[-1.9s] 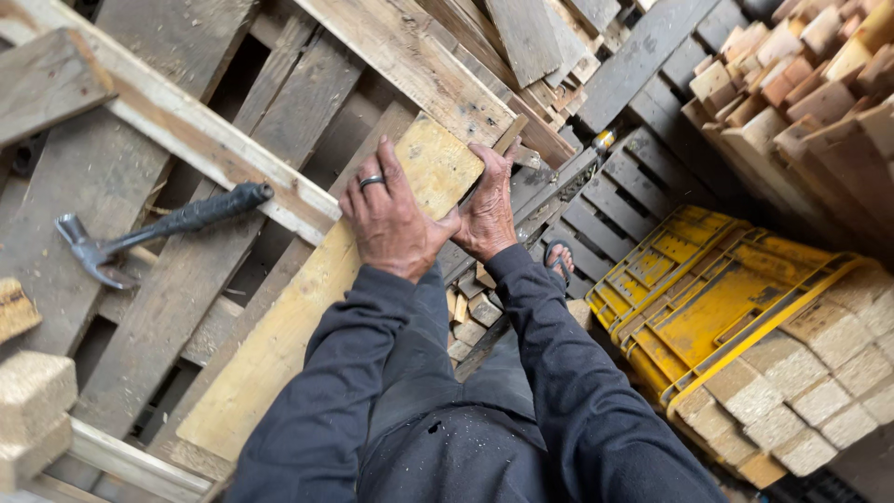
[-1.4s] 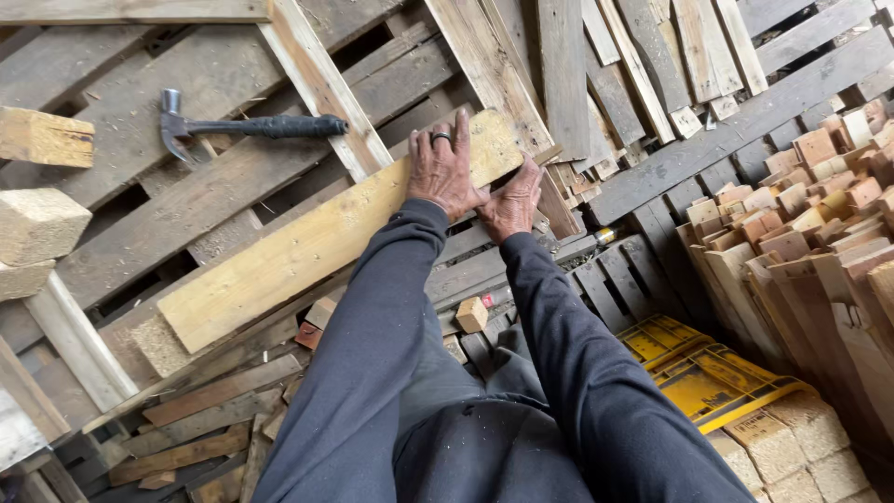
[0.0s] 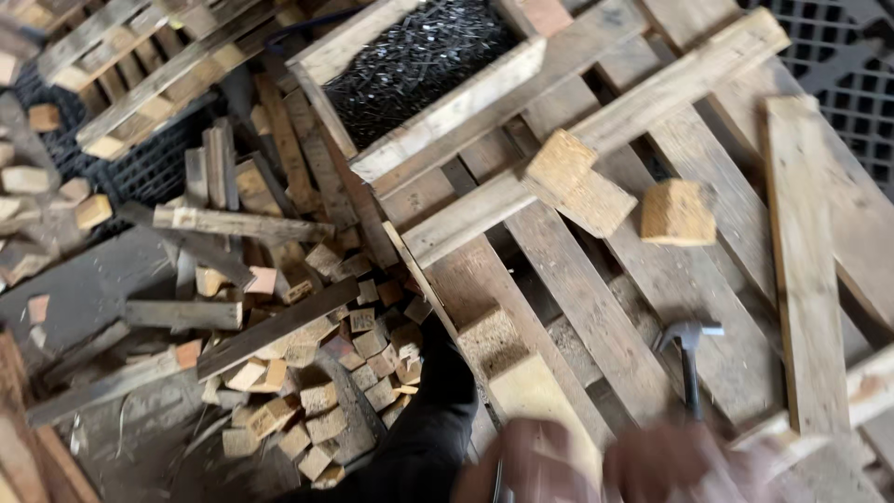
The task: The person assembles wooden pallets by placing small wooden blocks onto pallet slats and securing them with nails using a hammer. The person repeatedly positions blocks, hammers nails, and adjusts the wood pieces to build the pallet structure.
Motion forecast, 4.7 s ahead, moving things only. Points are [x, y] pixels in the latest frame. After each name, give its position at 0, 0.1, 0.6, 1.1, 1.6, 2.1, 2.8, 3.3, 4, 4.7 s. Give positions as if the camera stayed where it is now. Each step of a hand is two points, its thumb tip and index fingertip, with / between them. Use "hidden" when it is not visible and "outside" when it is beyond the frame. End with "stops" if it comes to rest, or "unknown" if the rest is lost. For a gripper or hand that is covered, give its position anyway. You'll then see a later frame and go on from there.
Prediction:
bunch of nails: hidden hidden hidden hidden [362, 141] [363, 117] [352, 86] [357, 96] [394, 105] [401, 97]
left hand: outside/[580, 501] [514, 336]/[513, 328] [293, 94]/[313, 97] [312, 110]/[331, 115] [316, 115]/[336, 121] [323, 105]/[339, 110] [322, 68]/[354, 64] [344, 74]/[361, 73] [350, 79]/[381, 83] [352, 76]/[377, 77]

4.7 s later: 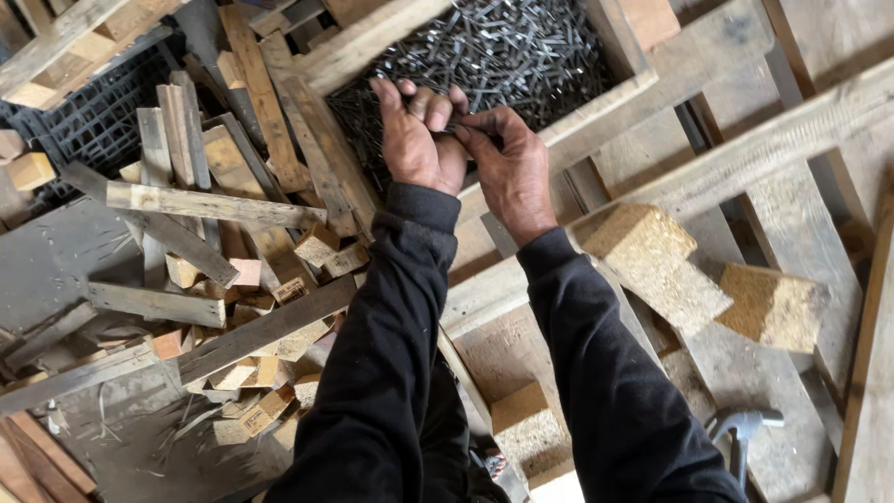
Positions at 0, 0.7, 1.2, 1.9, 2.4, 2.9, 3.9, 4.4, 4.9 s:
claw hammer with black grip: [739, 454] [739, 454] [739, 454] outside outside outside outside outside outside
bunch of nails: [444, 126] [674, 381] outside outside outside outside outside outside outside
left hand: [374, 85]/[410, 92] [660, 334]/[690, 360] outside outside outside outside outside outside outside
right hand: [458, 129]/[461, 125] [680, 413]/[691, 413] outside outside outside outside outside outside outside

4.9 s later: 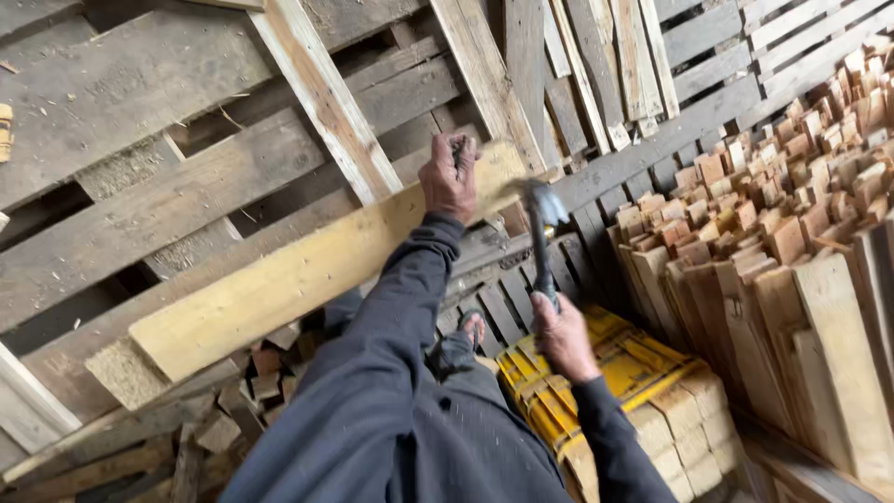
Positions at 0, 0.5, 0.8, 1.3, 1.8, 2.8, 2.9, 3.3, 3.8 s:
claw hammer with black grip: [541, 251] [537, 262] [567, 269] [524, 277] [522, 274] [573, 241] [548, 237] [536, 234] [532, 244]
bunch of nails: [457, 151] [456, 146] [449, 162] [454, 211] [436, 205] [482, 167] [483, 170] [431, 142] [427, 139]
left hand: [469, 134]/[465, 136] [471, 137]/[460, 130] [452, 127]/[449, 132] [457, 178]/[460, 181] [442, 171]/[448, 178] [499, 171]/[497, 161] [499, 169]/[497, 158] [441, 117]/[443, 125] [434, 119]/[426, 110]
right hand: [545, 273]/[540, 294] [531, 291]/[532, 310] [536, 314]/[532, 318] [506, 319]/[498, 331] [505, 319]/[495, 330] [532, 291]/[532, 294] [536, 292]/[530, 301] [532, 274]/[528, 292] [526, 276]/[522, 292]

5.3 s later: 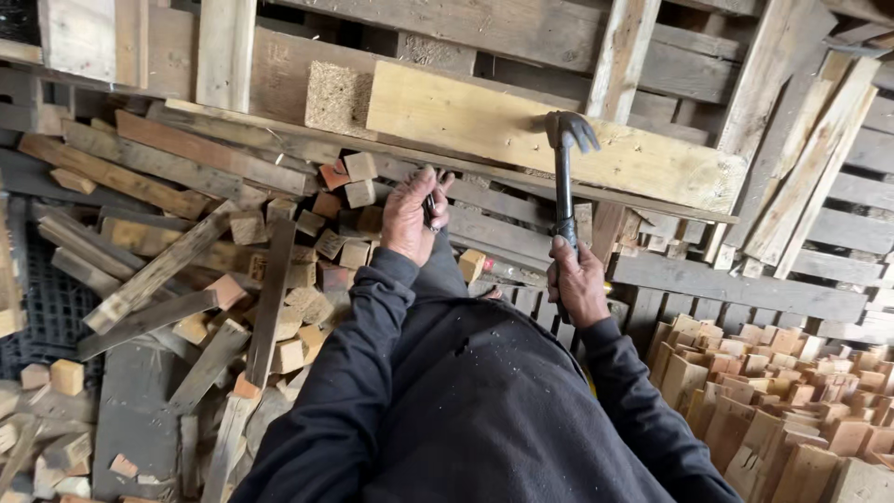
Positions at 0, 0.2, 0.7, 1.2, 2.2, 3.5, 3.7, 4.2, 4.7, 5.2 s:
claw hammer with black grip: [563, 198] [611, 213] [492, 270] [510, 234] [587, 226] [581, 243] [585, 245] [581, 245] stops
pale yellow wooden plank: [556, 142] [556, 142] [554, 158] [556, 169] [547, 166] stops
bunch of nails: [430, 204] [442, 188] hidden hidden hidden [535, 174] [530, 173] [528, 174] [553, 149] [552, 166]
left hand: [425, 173]/[432, 187] [441, 149]/[451, 157] [559, 172]/[528, 134] [534, 207]/[537, 125] [512, 209]/[517, 126] [540, 152]/[557, 147] [541, 152]/[550, 152] [545, 150]/[544, 150] [575, 160]/[571, 156] [572, 181]/[576, 170]
right hand: [560, 244]/[555, 257] [592, 267]/[582, 276] [505, 328]/[524, 316] [522, 279]/[545, 275] [562, 289]/[567, 286] [554, 292]/[553, 306] [557, 288]/[555, 300] [548, 283]/[545, 295] stops

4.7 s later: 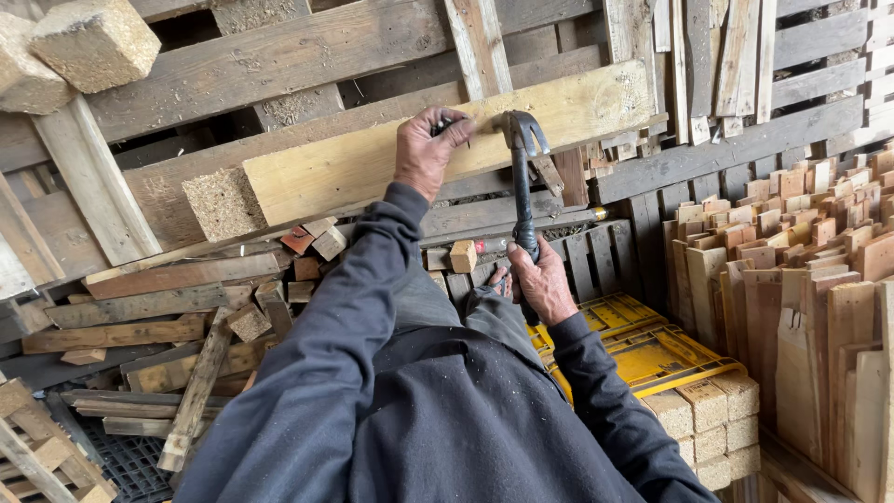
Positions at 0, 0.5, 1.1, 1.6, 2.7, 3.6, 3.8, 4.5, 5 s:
claw hammer with black grip: [522, 193] [518, 196] [535, 205] [600, 191] [542, 192] [525, 198] [532, 192] [537, 163] [513, 173]
bunch of nails: [444, 126] [455, 140] [463, 140] [428, 91] hidden [427, 117] [438, 125] [395, 104] [399, 99]
left hand: [470, 125]/[465, 123] [481, 144]/[479, 131] [485, 147]/[482, 138] [436, 74]/[437, 76] [420, 61]/[425, 59] [450, 112]/[446, 106] [461, 119]/[455, 112] [403, 90]/[413, 101] [408, 83]/[414, 97]
right hand: [512, 249]/[515, 254] [509, 247]/[512, 255] [532, 260]/[533, 277] [549, 249]/[549, 247] [548, 241]/[545, 253] [521, 241]/[523, 259] [526, 252]/[528, 265] [531, 215]/[534, 221] [535, 196]/[535, 216]

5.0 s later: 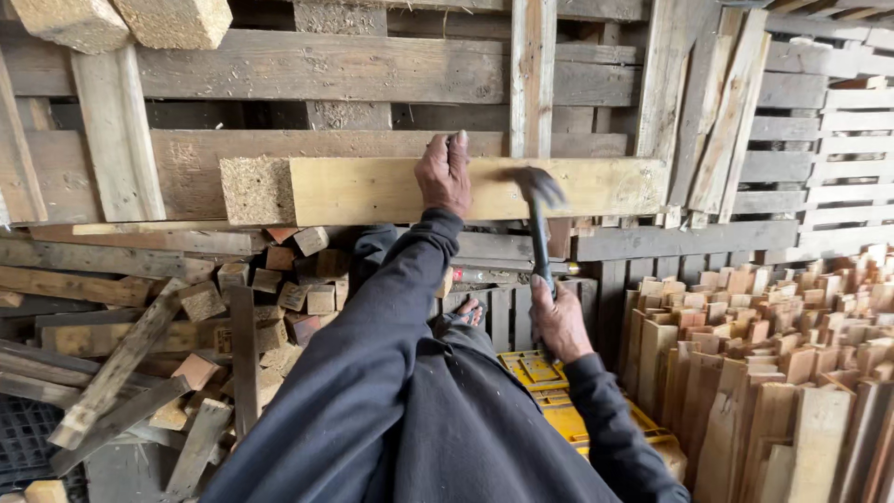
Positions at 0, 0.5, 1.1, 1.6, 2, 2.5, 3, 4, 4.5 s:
claw hammer with black grip: [539, 240] [535, 240] [520, 222] [399, 170] [431, 164] [443, 192] [413, 74] [402, 101] [402, 101]
chipboard block: [257, 190] [257, 190] [257, 190] [268, 176] [291, 174] [298, 170] hidden hidden hidden
left hand: [464, 135]/[462, 147] [456, 133]/[462, 134] [232, 206]/[248, 208] [254, 158]/[245, 145] [287, 156]/[289, 138] [310, 163]/[309, 147] [310, 150]/[313, 146] [304, 189]/[310, 179] [305, 186]/[282, 169]
right hand: [556, 267]/[548, 282] [534, 280]/[533, 282] [504, 281]/[509, 286] [391, 236]/[400, 225] [405, 228]/[415, 223] [436, 252]/[447, 240] [442, 132]/[467, 112] [322, 199]/[325, 176] [330, 205]/[339, 174]

